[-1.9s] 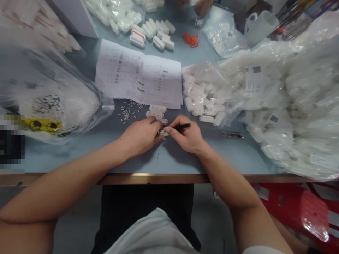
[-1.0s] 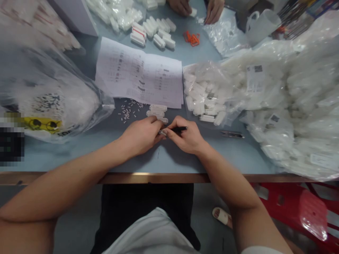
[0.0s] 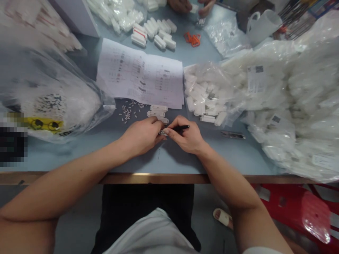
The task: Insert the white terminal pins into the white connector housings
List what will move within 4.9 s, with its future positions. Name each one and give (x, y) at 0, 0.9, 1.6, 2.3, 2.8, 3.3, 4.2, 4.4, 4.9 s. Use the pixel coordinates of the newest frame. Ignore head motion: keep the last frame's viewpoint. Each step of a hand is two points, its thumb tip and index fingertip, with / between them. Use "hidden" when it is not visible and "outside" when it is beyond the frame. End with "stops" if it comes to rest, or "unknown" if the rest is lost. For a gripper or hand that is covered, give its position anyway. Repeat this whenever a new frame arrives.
black tweezers: (182, 128) (180, 128) (199, 117) (194, 118) (201, 118) (244, 109) (196, 113) (197, 115) (203, 112)
white connector housing: (164, 133) (163, 133) (167, 131) (167, 132) (162, 121) (159, 125) (157, 134) (158, 130) (160, 131)
left hand: (164, 135)/(160, 130) (163, 134)/(159, 130) (163, 135)/(159, 129) (163, 136)/(159, 129) (158, 127)/(156, 121) (155, 125)/(148, 119) (153, 135)/(153, 129) (155, 133)/(153, 128) (160, 125)/(152, 124)
right hand: (164, 130)/(169, 132) (164, 131)/(169, 133) (178, 117)/(183, 122) (176, 116)/(181, 122) (184, 113)/(186, 118) (227, 100)/(217, 115) (202, 114)/(199, 109) (202, 115)/(200, 110) (204, 114)/(204, 109)

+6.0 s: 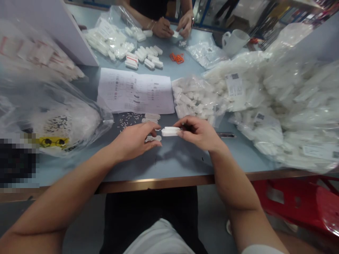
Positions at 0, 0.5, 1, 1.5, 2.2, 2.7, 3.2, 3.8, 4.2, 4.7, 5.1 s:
black tweezers: (185, 128) (181, 130) (182, 128) (182, 128) (173, 146) (177, 143) (178, 141) (187, 128) (181, 123) (173, 131) (169, 135)
white connector housing: (171, 131) (163, 142) (160, 149) (159, 149) (159, 149) (159, 149) (161, 149) (165, 161) (161, 147) (154, 130) (154, 132)
left hand: (160, 143)/(159, 129) (156, 144)/(164, 139) (156, 142)/(151, 138) (143, 133)/(142, 135) (159, 139)/(156, 142) (158, 144)/(153, 144) (154, 152)/(154, 147) (160, 161)/(160, 159) (156, 150)/(158, 146) (152, 132)/(154, 126) (153, 134)/(155, 130)
right hand: (178, 133)/(175, 129) (168, 136)/(168, 131) (171, 131)/(171, 128) (172, 129)/(171, 127) (166, 142)/(160, 141) (170, 138)/(166, 140) (170, 139)/(166, 140) (176, 128)/(176, 129) (168, 122)/(167, 123) (163, 128)/(160, 129) (161, 132)/(158, 133)

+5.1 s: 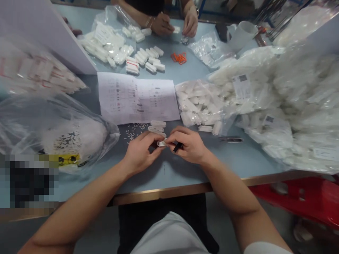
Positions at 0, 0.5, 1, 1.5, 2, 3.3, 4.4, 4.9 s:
black tweezers: (177, 147) (179, 142) (177, 139) (177, 138) (178, 142) (171, 155) stops
white connector housing: (162, 143) (166, 149) (167, 144) (168, 145) (167, 144) (165, 158) stops
left hand: (161, 145)/(163, 141) (162, 148)/(166, 146) (161, 147)/(163, 144) (163, 147)/(164, 146) (162, 148)/(163, 143) (143, 127)/(148, 120) (141, 136)/(144, 126) (140, 132)/(140, 130)
right hand: (169, 144)/(167, 146) (169, 148)/(172, 147) (167, 148)/(165, 141) (164, 149)/(166, 142) (165, 150)/(165, 142) (167, 161)/(165, 157) (171, 160)/(167, 154) (171, 160)/(167, 154)

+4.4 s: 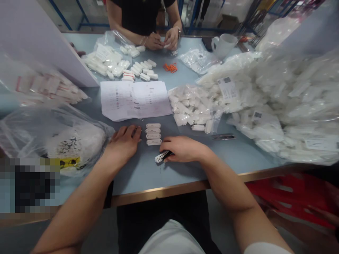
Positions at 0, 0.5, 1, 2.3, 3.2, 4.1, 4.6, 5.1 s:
black tweezers: (166, 155) (166, 154) (168, 153) (166, 144) (166, 156) (165, 164) (169, 163) (172, 152)
left hand: (138, 138)/(141, 129) (137, 135)/(137, 133) (130, 126)/(132, 127) (157, 136)/(157, 144) (159, 163)/(155, 154) (161, 161)/(158, 155) (161, 161)/(157, 155) (159, 155)/(154, 150)
right hand: (167, 159)/(163, 154) (166, 160)/(163, 154) (166, 160)/(163, 152) (158, 141)/(155, 141) (168, 154)/(164, 155) (165, 158)/(167, 160) (170, 159)/(164, 158) (168, 150)/(162, 148)

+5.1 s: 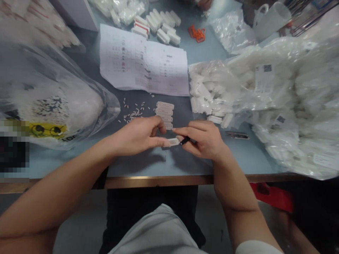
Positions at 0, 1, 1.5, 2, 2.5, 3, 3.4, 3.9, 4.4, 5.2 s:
black tweezers: (184, 140) (183, 132) (184, 132) (183, 132) (183, 131) (183, 132) (178, 135) (181, 134) (180, 135) (170, 149)
left hand: (169, 141)/(162, 134) (170, 125)/(170, 126) (173, 127)/(170, 132) (173, 126)/(169, 135) (173, 131)/(170, 135) (172, 130)/(169, 134) (171, 130)/(168, 132) (171, 130)/(169, 130) (171, 133)/(167, 132) (164, 146)/(161, 140)
right hand: (181, 138)/(173, 134) (181, 130)/(172, 126) (180, 131)/(171, 127) (178, 132)/(171, 130) (181, 131)/(171, 129) (181, 131)/(170, 128) (182, 132)/(167, 128) (181, 132)/(169, 127) (180, 135)/(172, 133) (174, 143)/(174, 146)

